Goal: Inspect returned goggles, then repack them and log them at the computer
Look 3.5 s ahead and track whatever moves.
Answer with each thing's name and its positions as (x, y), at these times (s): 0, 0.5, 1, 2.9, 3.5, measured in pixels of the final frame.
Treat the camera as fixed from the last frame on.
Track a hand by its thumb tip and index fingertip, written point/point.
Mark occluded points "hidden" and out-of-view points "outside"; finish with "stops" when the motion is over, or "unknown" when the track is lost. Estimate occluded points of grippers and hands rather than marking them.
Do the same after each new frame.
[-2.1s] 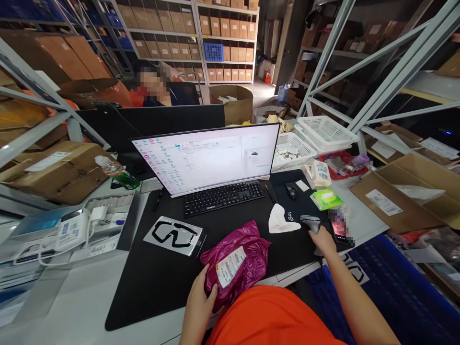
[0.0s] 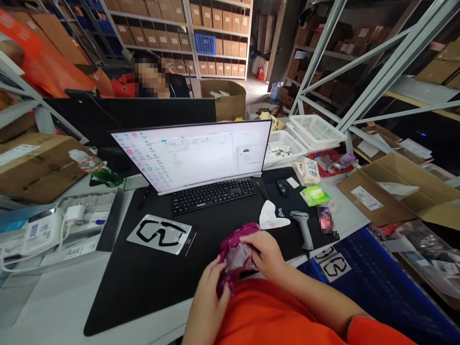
magenta plastic mailer bag: (237, 255) (223, 257) (231, 276) (178, 261) (218, 242)
silver goggles box: hidden hidden hidden (252, 227) (221, 248)
left hand: (225, 280)/(226, 263) (197, 265)/(202, 262) (223, 299)/(222, 309) (180, 285)/(162, 267) (196, 272)/(193, 243)
right hand: (255, 248)/(239, 239) (247, 240)/(238, 245) (255, 277)/(253, 288) (267, 235)/(255, 221) (237, 246)/(225, 256)

